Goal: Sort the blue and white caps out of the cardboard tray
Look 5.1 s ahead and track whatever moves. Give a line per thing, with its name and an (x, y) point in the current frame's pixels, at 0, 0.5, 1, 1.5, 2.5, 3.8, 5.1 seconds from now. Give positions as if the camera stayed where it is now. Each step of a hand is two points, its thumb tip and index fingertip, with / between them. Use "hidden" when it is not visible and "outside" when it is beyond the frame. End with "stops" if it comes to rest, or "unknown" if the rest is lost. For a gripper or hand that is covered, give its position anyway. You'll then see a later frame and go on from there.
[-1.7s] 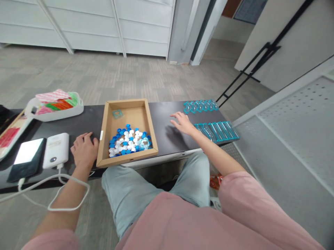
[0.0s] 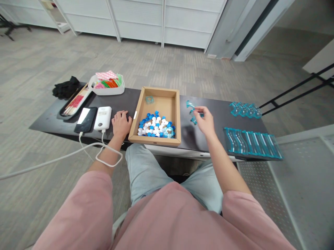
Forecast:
curved clear blue track piece: (201, 115) (201, 115) (198, 105) (165, 97) (164, 100) stops
curved clear blue track piece: (235, 109) (235, 109) (235, 109) (235, 109) (207, 107) (164, 109) hidden
curved clear blue track piece: (242, 110) (242, 110) (242, 110) (242, 110) (214, 107) (203, 111) (162, 105)
right hand: (195, 113)/(193, 110) (178, 117)/(175, 113) (197, 109)/(196, 105) (167, 99)/(167, 98) (210, 114)/(210, 109) (169, 105)/(166, 106) (166, 101)/(161, 99)

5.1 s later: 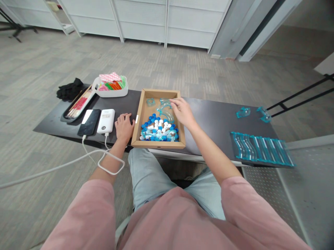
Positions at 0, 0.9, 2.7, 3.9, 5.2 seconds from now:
curved clear blue track piece: (264, 115) (264, 115) (255, 113) hidden hidden
wavy clear blue track piece: (245, 147) (245, 147) (245, 147) (245, 147) (193, 117)
right hand: (170, 104)/(165, 101) (232, 114)/(236, 113) (254, 119)/(250, 120) (241, 126)/(240, 122) (198, 125)/(193, 120)

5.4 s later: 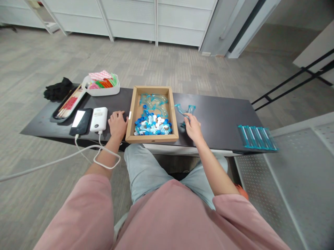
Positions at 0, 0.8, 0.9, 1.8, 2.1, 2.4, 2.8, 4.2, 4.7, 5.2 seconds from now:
wavy clear blue track piece: (181, 112) (149, 118) hidden hidden hidden hidden hidden hidden hidden hidden
wavy clear blue track piece: (191, 111) (191, 111) (191, 111) (193, 114) (168, 98) (143, 103) hidden hidden hidden hidden
straight clear blue track piece: (246, 137) (246, 137) (246, 137) (246, 137) (246, 137) (246, 137) (246, 137) (206, 119) (202, 110) (165, 107)
straight clear blue track piece: (253, 138) (253, 138) (253, 138) (253, 138) (253, 138) (253, 138) (253, 138) (215, 120) (212, 122) (212, 122)
straight clear blue track piece: (260, 138) (260, 138) (260, 138) (260, 138) (260, 138) (260, 138) (260, 138) (225, 122) (214, 119) (214, 119)
straight clear blue track piece: (268, 139) (268, 139) (268, 139) (268, 139) (268, 139) (268, 139) (268, 139) (232, 121) (214, 117) (214, 117)
right hand: (185, 118)/(181, 114) (156, 120)/(150, 118) (164, 115)/(160, 111) (193, 116)/(198, 113) (174, 106)/(176, 100) (157, 106)/(151, 105) (221, 113)/(219, 109) (202, 124)/(201, 118) (197, 113)/(199, 110) (161, 101)/(170, 103)

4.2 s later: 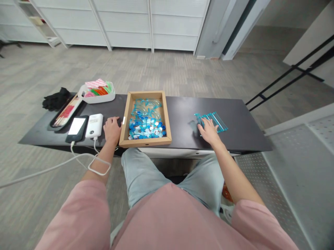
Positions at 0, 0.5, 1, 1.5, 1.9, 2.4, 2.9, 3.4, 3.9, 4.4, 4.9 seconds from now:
straight clear blue track piece: (200, 121) (194, 112) (159, 111) (160, 111) (160, 111) hidden hidden hidden hidden hidden hidden
straight clear blue track piece: (207, 121) (204, 124) (204, 124) (202, 122) (197, 120) (152, 122) hidden hidden hidden hidden hidden
straight clear blue track piece: (214, 122) (199, 120) (199, 120) (199, 120) (199, 120) (199, 120) (199, 120) (193, 121) (169, 109) (137, 104) hidden
straight clear blue track piece: (220, 122) (191, 118) (191, 118) (191, 118) (191, 118) (191, 118) (191, 118) (191, 118) (191, 118) (191, 118) (196, 119)
right hand: (195, 125)/(196, 120) (190, 115)/(192, 112) (154, 105)/(163, 107) (201, 130)/(199, 122) (202, 125)/(198, 124) (163, 125)/(159, 124) (194, 122)/(196, 114) (203, 124)/(200, 122) (189, 112)/(186, 111) (151, 103)/(146, 102) (204, 126)/(200, 123)

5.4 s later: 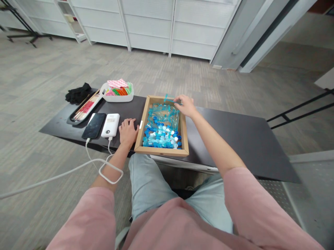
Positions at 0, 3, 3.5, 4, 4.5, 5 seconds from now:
right hand: (175, 105)/(173, 103) (222, 143)/(218, 138) (222, 143)/(220, 138) (221, 143)/(219, 139) (222, 143)/(217, 139) (176, 140)/(173, 134)

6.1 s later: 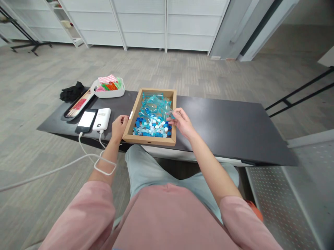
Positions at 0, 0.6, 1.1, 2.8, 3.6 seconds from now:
clear blue track piece: (168, 116) (209, 124) (206, 124) (204, 125) (197, 122)
clear blue track piece: hidden (167, 110) (167, 110) hidden (189, 136)
left hand: (127, 117)/(128, 119) (147, 123)/(151, 116) (152, 118)/(152, 115) unknown
right hand: (171, 113)/(175, 115) (213, 117)/(213, 115) (208, 114)/(208, 115) (206, 118)/(205, 117) (193, 135)/(194, 121)

